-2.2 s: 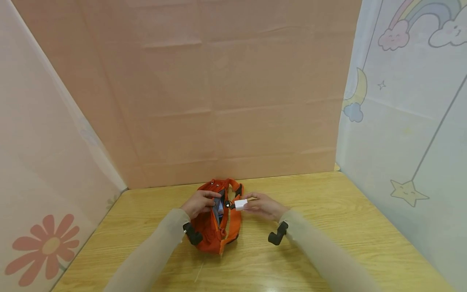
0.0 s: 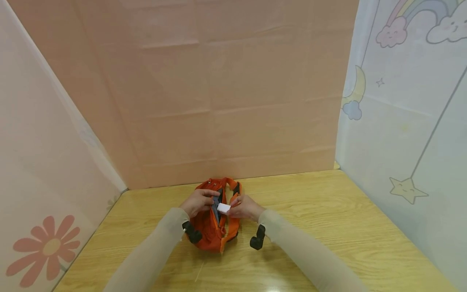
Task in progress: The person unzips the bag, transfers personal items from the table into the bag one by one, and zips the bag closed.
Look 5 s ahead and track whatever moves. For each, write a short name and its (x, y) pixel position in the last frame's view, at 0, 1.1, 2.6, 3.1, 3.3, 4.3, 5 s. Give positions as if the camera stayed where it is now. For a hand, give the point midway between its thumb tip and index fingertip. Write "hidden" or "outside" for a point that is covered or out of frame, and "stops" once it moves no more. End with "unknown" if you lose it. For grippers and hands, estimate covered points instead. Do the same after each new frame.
white keychain with metal ring: (223, 208) (227, 216) (220, 215) (222, 215) (221, 215) stops

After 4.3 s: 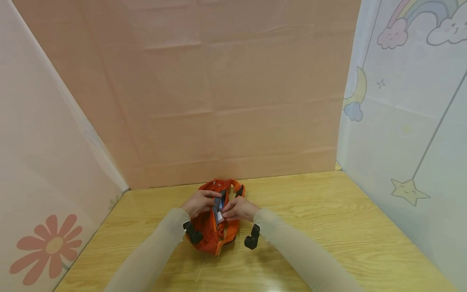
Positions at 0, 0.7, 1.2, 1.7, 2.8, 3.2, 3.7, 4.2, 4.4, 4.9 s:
right hand: (225, 216) (224, 216) (228, 216) (235, 214) (230, 209) (228, 208) (227, 207) (226, 208) stops

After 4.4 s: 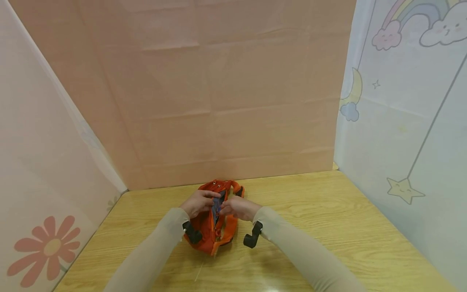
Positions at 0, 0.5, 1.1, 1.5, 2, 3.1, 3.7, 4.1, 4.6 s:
left hand: (220, 201) (220, 201) (219, 200) (218, 200) (218, 200) (231, 213) (228, 218) (221, 243) (218, 267)
right hand: (224, 209) (222, 211) (223, 211) (224, 210) (232, 205) (252, 195) unknown

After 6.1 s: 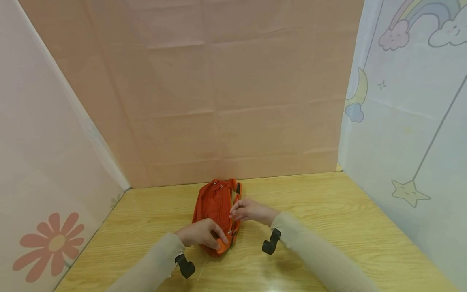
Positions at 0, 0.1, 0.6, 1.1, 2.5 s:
right hand: (235, 216) (236, 221) (235, 235) stops

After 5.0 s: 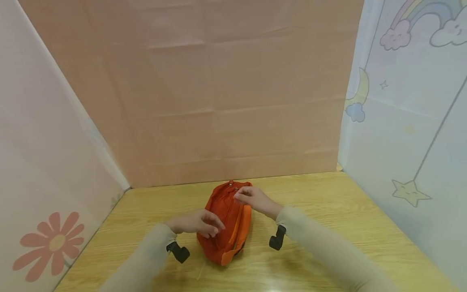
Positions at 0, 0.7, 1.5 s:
orange waist bag: (225, 222) (226, 222) (239, 213)
left hand: (223, 233) (228, 204) (233, 222)
right hand: (237, 200) (218, 248) (252, 224)

